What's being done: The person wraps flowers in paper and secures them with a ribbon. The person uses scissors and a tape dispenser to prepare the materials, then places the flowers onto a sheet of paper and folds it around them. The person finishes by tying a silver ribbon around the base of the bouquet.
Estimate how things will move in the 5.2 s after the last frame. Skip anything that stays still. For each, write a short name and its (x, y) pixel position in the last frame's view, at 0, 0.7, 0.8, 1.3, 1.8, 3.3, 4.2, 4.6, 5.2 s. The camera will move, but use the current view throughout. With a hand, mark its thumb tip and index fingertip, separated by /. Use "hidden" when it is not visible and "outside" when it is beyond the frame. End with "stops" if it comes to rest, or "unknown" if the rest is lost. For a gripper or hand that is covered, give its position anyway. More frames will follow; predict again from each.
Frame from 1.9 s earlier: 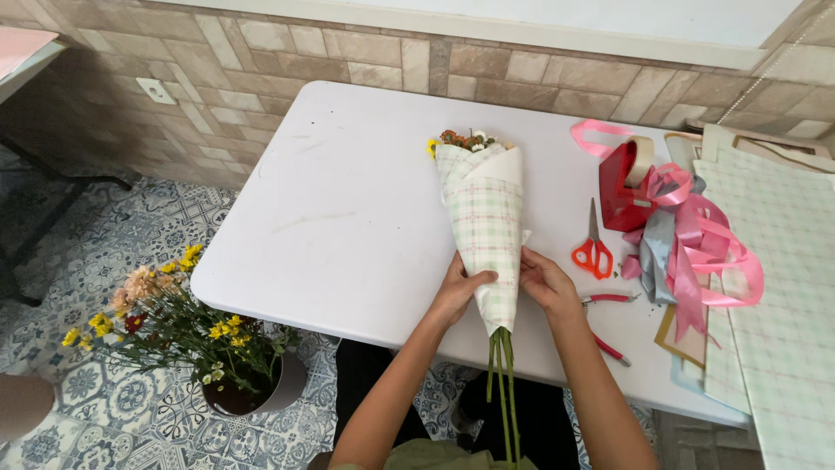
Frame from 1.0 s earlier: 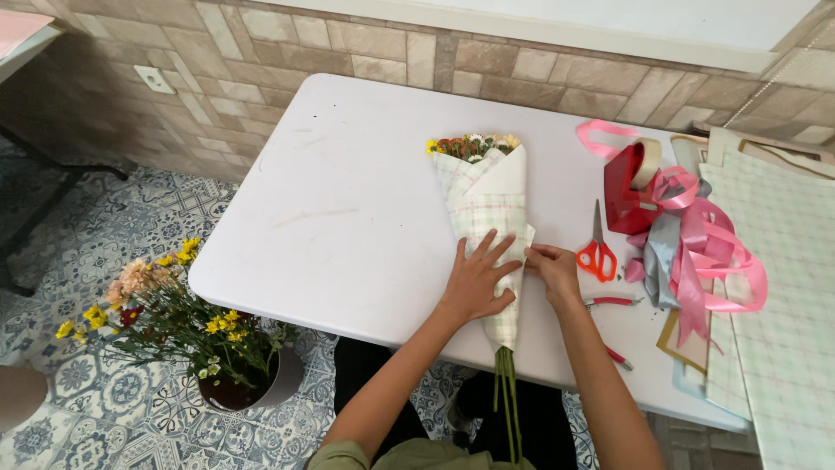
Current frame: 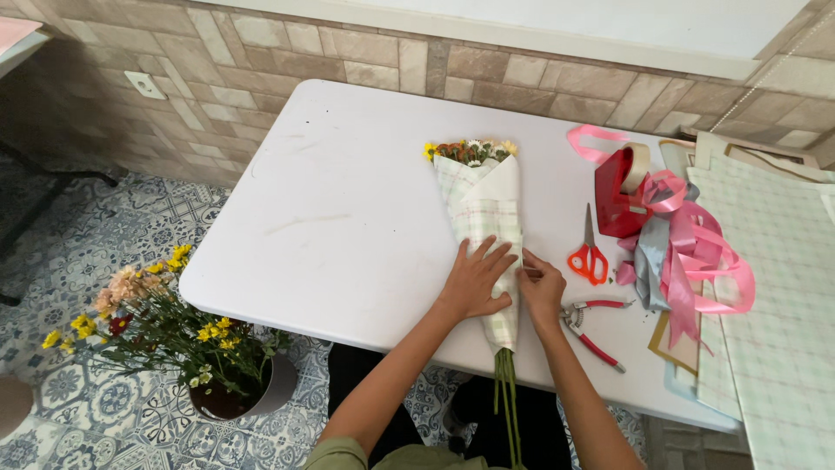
left hand: (507, 295)/(516, 259) (507, 289)/(520, 251) (506, 289)/(518, 251) (506, 292)/(515, 254) (506, 290)/(513, 254) (505, 291)/(514, 255) (509, 292)/(514, 236) (511, 291)/(516, 240) (513, 288)/(508, 254)
right hand: (521, 272)/(525, 249) (577, 241)/(577, 234) (629, 216)/(631, 212) (637, 204)/(659, 206) (632, 200)/(641, 203) (627, 221)/(636, 222) (518, 256)/(522, 255) (507, 253)/(514, 253) (509, 256)/(521, 257)

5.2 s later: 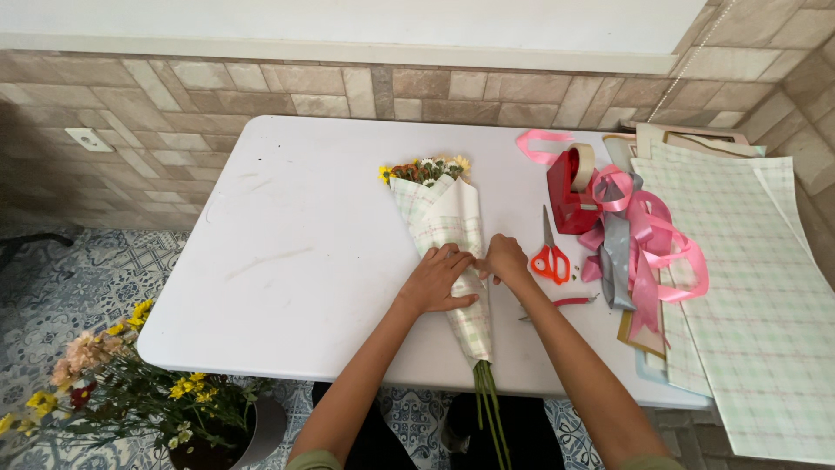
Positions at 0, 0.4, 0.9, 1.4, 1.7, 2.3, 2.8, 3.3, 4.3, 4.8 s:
silver satin ribbon: (616, 260) (616, 260) (616, 260) (616, 260) (624, 239) (644, 253) (557, 188) (489, 106) (557, 248) (570, 270)
left hand: (481, 298)/(473, 264) (480, 297)/(470, 265) (468, 289)/(464, 261) (520, 275)/(525, 255) (604, 284)/(637, 268) (603, 239)/(593, 229) (452, 135)/(442, 138) (277, 30)/(306, 36) (518, 214)/(512, 215) (436, 277)/(424, 270)
right hand: (475, 266)/(487, 265) (476, 278)/(491, 291) (469, 288)/(469, 276) (594, 277)/(611, 267) (608, 289)/(618, 283) (669, 294)/(661, 262) (677, 252)/(660, 230) (690, 236)/(680, 233) (538, 231)/(533, 182) (561, 239)/(566, 232)

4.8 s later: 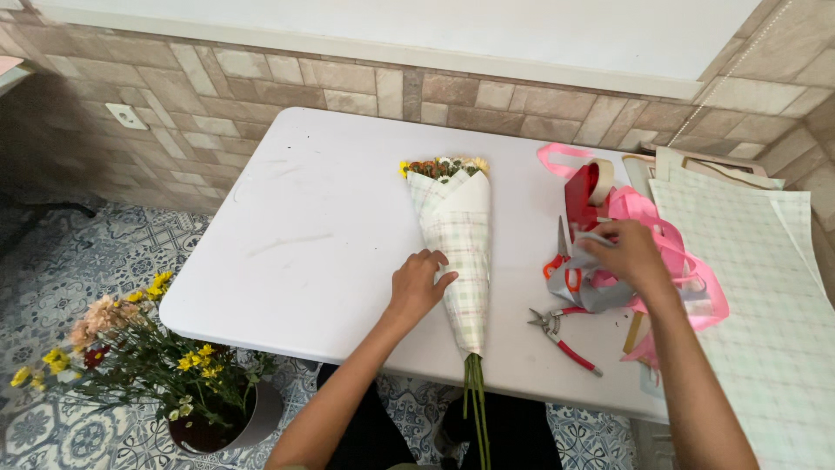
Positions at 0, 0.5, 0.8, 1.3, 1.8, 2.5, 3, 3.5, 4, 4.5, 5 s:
silver satin ribbon: (587, 278) (593, 284) (595, 285) (596, 287) (515, 293) (504, 283) (537, 275) (518, 232) (535, 244) (527, 258) (514, 265)
left hand: (455, 274)/(443, 267) (471, 316)/(431, 288) (464, 306)/(465, 292) (461, 317)/(452, 303) (389, 261)/(393, 251) (364, 172)/(376, 169) (581, 247)/(590, 239) (506, 208)/(498, 220) (541, 196)/(532, 215) (492, 166)/(501, 189) (545, 232)/(545, 227)
right hand: (580, 249)/(584, 243) (496, 300)/(493, 294) (495, 307)/(490, 300) (484, 317)/(482, 309) (545, 301)/(544, 284) (658, 257)/(645, 234) (608, 245)/(616, 247) (683, 252)/(693, 279) (612, 219)/(616, 228) (565, 230)/(556, 211) (548, 213)/(559, 225)

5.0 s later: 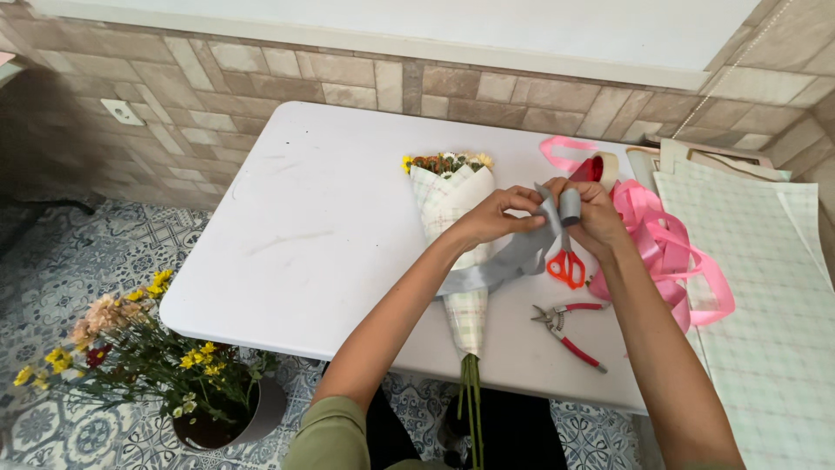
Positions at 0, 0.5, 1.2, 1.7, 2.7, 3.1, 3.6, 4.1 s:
silver satin ribbon: (515, 255) (520, 249) (518, 242) (490, 244) (474, 259) (467, 261) (474, 262) (467, 276)
left hand: (545, 222)/(546, 217) (554, 225)/(554, 216) (482, 197)/(478, 158) (470, 227)/(460, 191) (471, 265)/(465, 259) (466, 249)/(471, 235) (475, 248)/(463, 269) (474, 247)/(468, 259)
right hand: (548, 203)/(560, 215) (553, 192)/(553, 194) (548, 202)/(554, 196) (502, 217)/(503, 207) (520, 189)/(521, 170) (489, 295)/(480, 288) (472, 276)/(488, 253) (480, 296)/(483, 301)

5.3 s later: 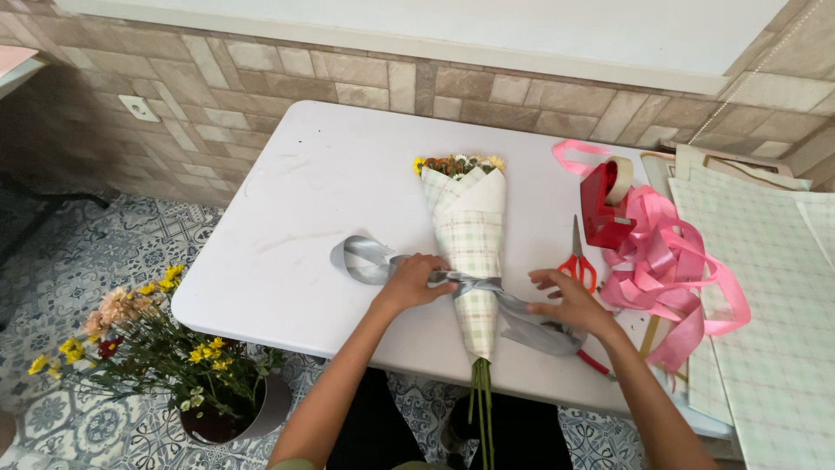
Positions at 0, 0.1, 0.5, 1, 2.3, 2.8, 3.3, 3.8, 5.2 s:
left hand: (455, 288)/(446, 275) (460, 286)/(450, 274) (438, 275)/(434, 275) (443, 275)/(439, 279) (482, 259)/(471, 250) (482, 268)/(473, 263) (476, 254)/(467, 260) (478, 255)/(469, 265) (443, 251)/(437, 263)
right hand: (528, 313)/(530, 279) (512, 313)/(514, 284) (522, 305)/(525, 303) (536, 290)/(536, 289) (486, 248)/(484, 244) (486, 247)/(492, 242) (479, 292)/(487, 284) (478, 284)/(475, 272) (531, 295)/(529, 298)

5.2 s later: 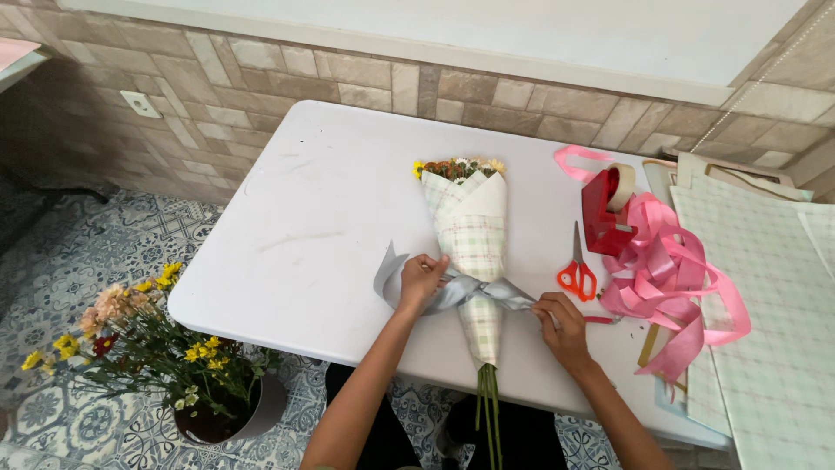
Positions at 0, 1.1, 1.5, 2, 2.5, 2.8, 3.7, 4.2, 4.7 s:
flower bouquet wrapped in plaid paper: (474, 256) (474, 257) (465, 256) (444, 227) (440, 180) (439, 166) (451, 147) (450, 145) (444, 141)
silver satin ribbon: (476, 289) (474, 292) (466, 294) (444, 268) (403, 213) (394, 177) (420, 143) (421, 141) (406, 134)
left hand: (446, 258)/(440, 270) (483, 283)/(455, 285) (482, 296)/(444, 272) (449, 273)/(421, 239) (408, 244)/(390, 176) (381, 202)/(388, 154) (397, 148)/(419, 130) (397, 149)/(416, 126) (384, 164)/(391, 137)
right hand: (534, 306)/(532, 308) (490, 290)/(494, 283) (487, 278)/(490, 284) (456, 220)/(442, 220) (446, 184)/(456, 170) (453, 163)/(456, 167) (475, 156)/(474, 159) (475, 150)/(473, 167) (463, 167)/(459, 186)

